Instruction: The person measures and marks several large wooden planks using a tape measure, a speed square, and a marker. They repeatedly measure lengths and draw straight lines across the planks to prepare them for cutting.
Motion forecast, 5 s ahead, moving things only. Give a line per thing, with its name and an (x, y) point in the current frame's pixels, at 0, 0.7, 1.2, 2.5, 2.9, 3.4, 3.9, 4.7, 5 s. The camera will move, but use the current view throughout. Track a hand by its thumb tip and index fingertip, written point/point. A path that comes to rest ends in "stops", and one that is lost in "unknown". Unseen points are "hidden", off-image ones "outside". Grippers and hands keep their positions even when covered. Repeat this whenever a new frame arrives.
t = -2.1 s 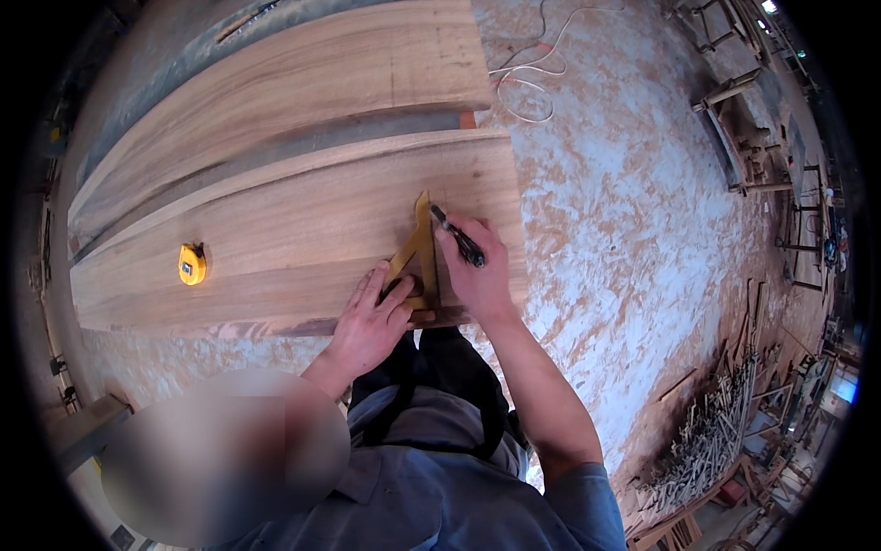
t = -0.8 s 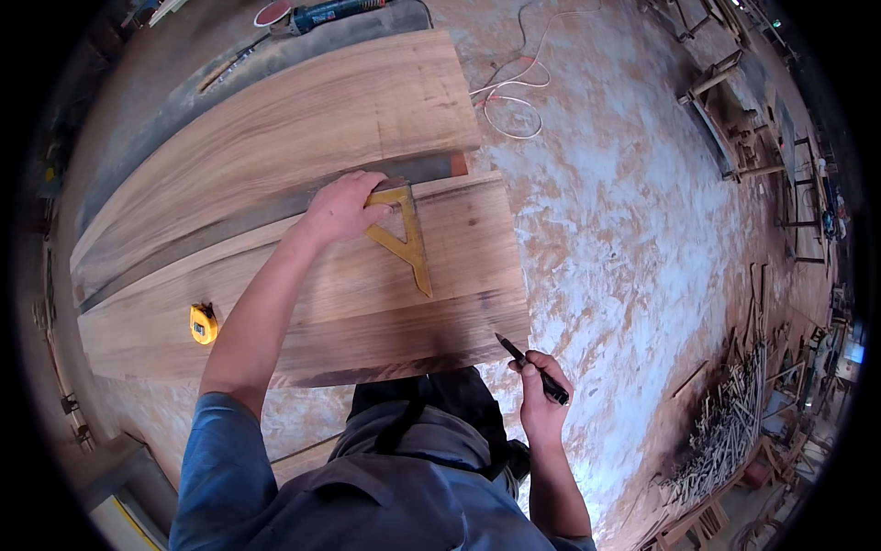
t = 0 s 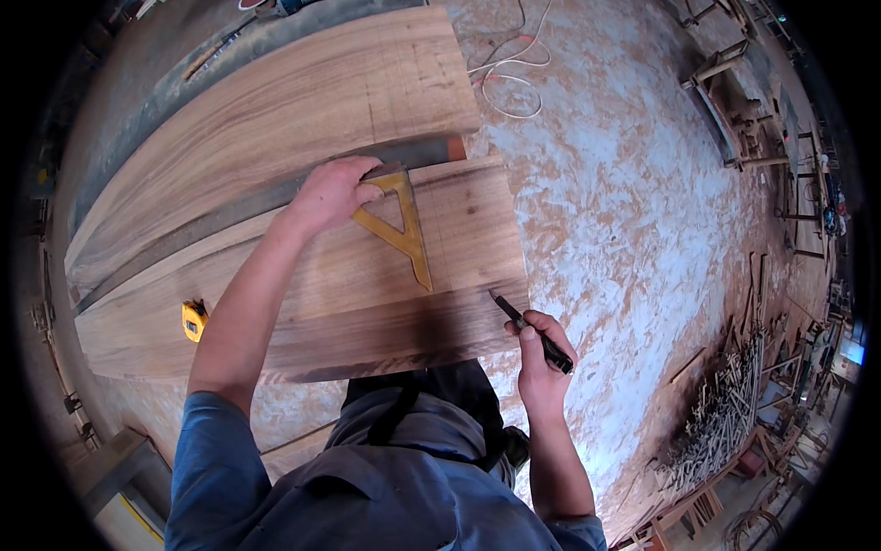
yellow speed square: (401, 223) (398, 222) (399, 220) (343, 355) (307, 372) (318, 340) (317, 304) (236, 175) (238, 139)
black marker pen: (531, 332) (490, 267) (447, 199) (420, 397) (376, 368) (383, 369) (382, 328) (284, 207) (281, 164)
yellow tape measure: (194, 320) (194, 320) (194, 320) (194, 320) (194, 320) (212, 305) (226, 390) (192, 416) (164, 416)
left hand: (378, 193)/(379, 171) (377, 195)/(379, 173) (381, 195)/(380, 172) (336, 366)/(350, 362) (315, 376)/(314, 363) (241, 311)/(222, 289) (219, 372)/(230, 361) (180, 398)/(190, 392) (160, 403)/(164, 392)
right hand: (522, 328)/(519, 321) (473, 263)/(475, 256) (434, 200)/(439, 190) (403, 399)/(402, 391) (359, 369)/(364, 373) (362, 340)/(367, 346) (362, 315)/(366, 319) (266, 183)/(266, 193) (266, 137)/(263, 148)

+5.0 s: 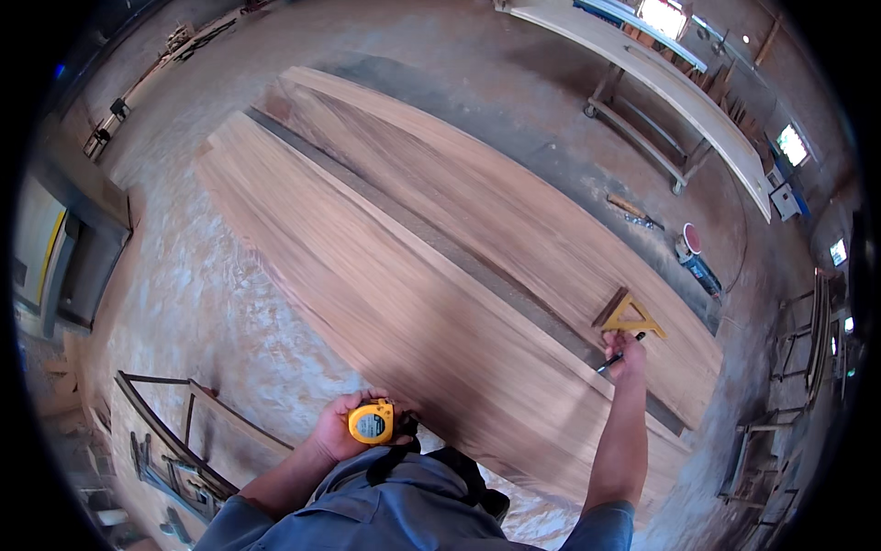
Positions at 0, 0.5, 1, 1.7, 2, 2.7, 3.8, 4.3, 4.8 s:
black marker pen: (619, 354) (464, 416) (472, 432) (646, 508) (660, 497) (656, 505) (503, 400) (360, 353) (291, 347)
yellow tape measure: (370, 422) (441, 400) (463, 430) (415, 394) (429, 401) (402, 379) (231, 215) (203, 152) (206, 142)
left hand: (358, 394)/(383, 394) (435, 405)/(463, 391) (456, 441)/(474, 419) (363, 356)/(366, 357) (377, 367)/(380, 368) (413, 388)/(411, 385) (239, 221)/(238, 219) (207, 155)/(207, 157) (208, 144)/(209, 146)
right hand: (626, 329)/(619, 331) (461, 417)/(468, 408) (467, 445)/(474, 431) (653, 500)/(648, 499) (659, 492)/(655, 492) (666, 503)/(668, 503) (501, 391)/(493, 396) (357, 336)/(363, 348) (294, 331)/(300, 346)

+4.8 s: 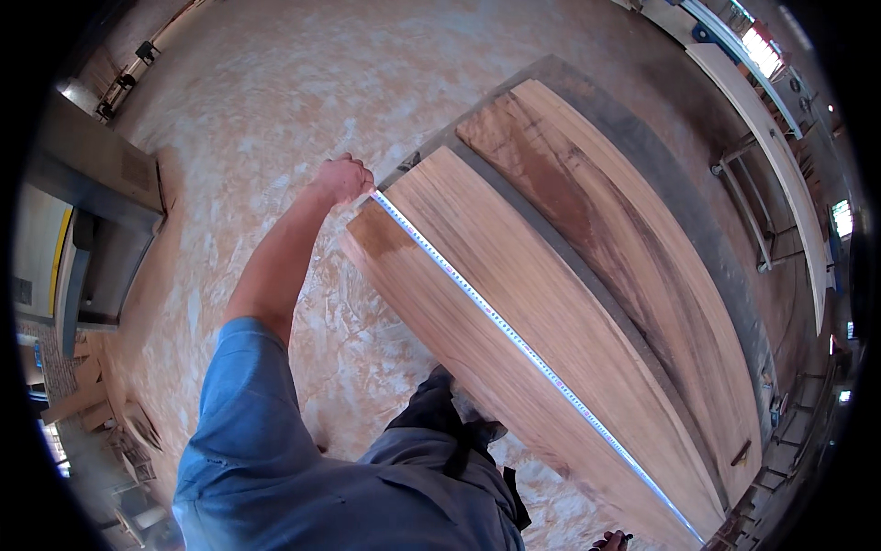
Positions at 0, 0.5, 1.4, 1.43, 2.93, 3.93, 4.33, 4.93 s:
black marker pen: (615, 541) (614, 535) (575, 535) (574, 536) (583, 537) (576, 534) stops
yellow tape measure: (361, 183) (363, 189) (368, 193) (368, 193) (356, 201) stops
left hand: (369, 190)/(366, 189) (374, 192)/(368, 191) (376, 195)/(374, 199) (376, 195)/(374, 199) (387, 199)/(375, 198) stops
right hand: (620, 533)/(609, 532) (620, 522)/(615, 521) (591, 519)/(581, 522) (590, 519)/(581, 522) (597, 519)/(588, 523) (586, 518)/(578, 519) stops

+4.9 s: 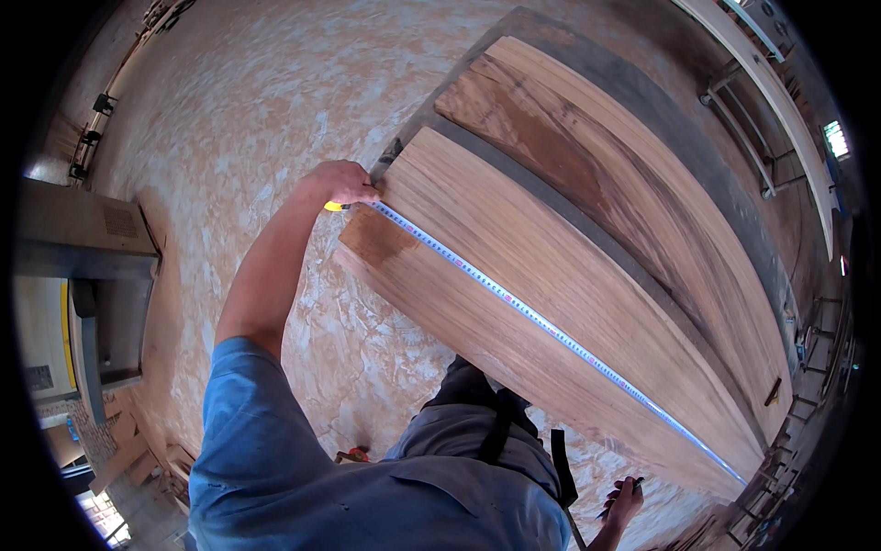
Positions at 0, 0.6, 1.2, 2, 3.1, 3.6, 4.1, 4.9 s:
black marker pen: (624, 495) (622, 495) (621, 490) (610, 488) (610, 484) (612, 473) (626, 488) (669, 499)
yellow tape measure: (337, 204) (337, 205) (338, 208) (337, 209) (334, 212) (302, 200) (328, 198) (637, 425)
left hand: (377, 196)/(359, 196) (376, 197)/(359, 197) (374, 195)/(358, 195) (372, 194)/(358, 194) (370, 196)/(356, 196) (332, 181)/(316, 181) (357, 189)/(349, 189) (655, 421)/(642, 414)
right hand: (630, 478)/(623, 481) (631, 478)/(620, 483) (616, 484)/(615, 484) (602, 488)/(600, 492) (604, 484)/(599, 492) (604, 476)/(606, 473) (622, 483)/(614, 490) (679, 487)/(665, 483)

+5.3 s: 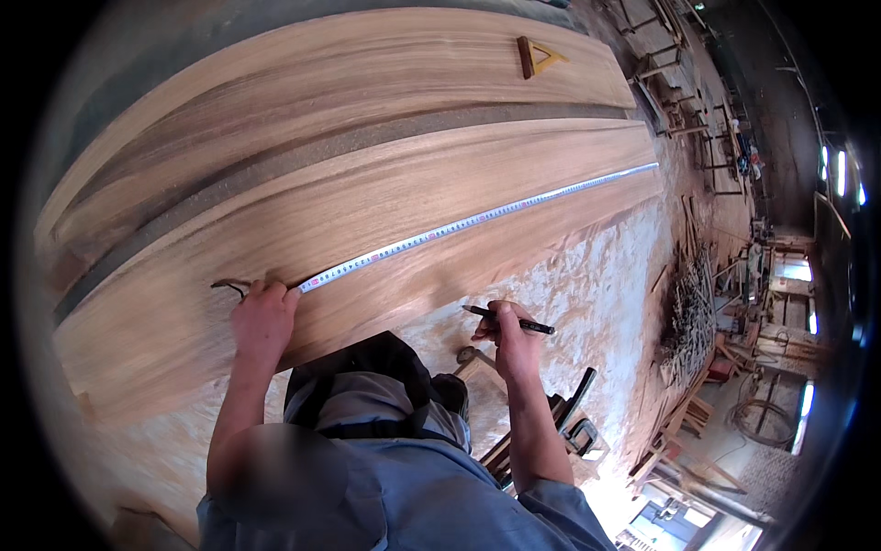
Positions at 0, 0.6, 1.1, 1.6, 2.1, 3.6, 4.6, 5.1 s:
black marker pen: (509, 320) (530, 247) (513, 219) (432, 222) (416, 227) stops
yellow tape measure: (275, 300) (277, 303) (296, 295) (298, 290) stops
left hand: (294, 290)/(279, 300) (298, 293)/(286, 297) (317, 284)/(302, 293) (319, 282)/(304, 293) stops
right hand: (502, 301)/(485, 305) (514, 239)/(506, 239) (495, 211)/(486, 213) (405, 225)/(401, 227) (383, 238)/(388, 240) stops

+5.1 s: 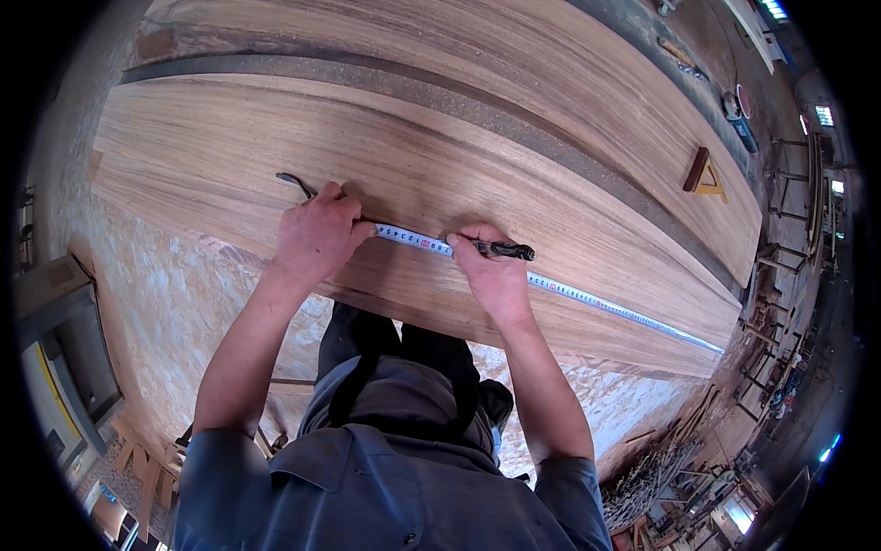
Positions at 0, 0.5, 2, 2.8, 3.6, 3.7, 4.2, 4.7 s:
black marker pen: (490, 247) (491, 247) (440, 240) (526, 300) (562, 276) (523, 255) (490, 214) (478, 222)
yellow tape measure: (343, 220) (342, 220) (405, 357) (305, 243) (499, 265) (509, 269) (557, 291) (559, 291)
left hand: (369, 229)/(345, 227) (368, 230)/(345, 227) (401, 312)/(412, 314) (275, 225)/(277, 217) (483, 250)/(502, 249) (489, 252)/(510, 251) (500, 270)/(526, 273) (512, 282)/(526, 277)
right hand: (449, 238)/(456, 241) (450, 237)/(456, 241) (410, 226)/(402, 231) (505, 290)/(488, 293) (561, 245)/(529, 245) (503, 227)/(491, 229) (456, 198)/(450, 208) (438, 214)/(440, 222)

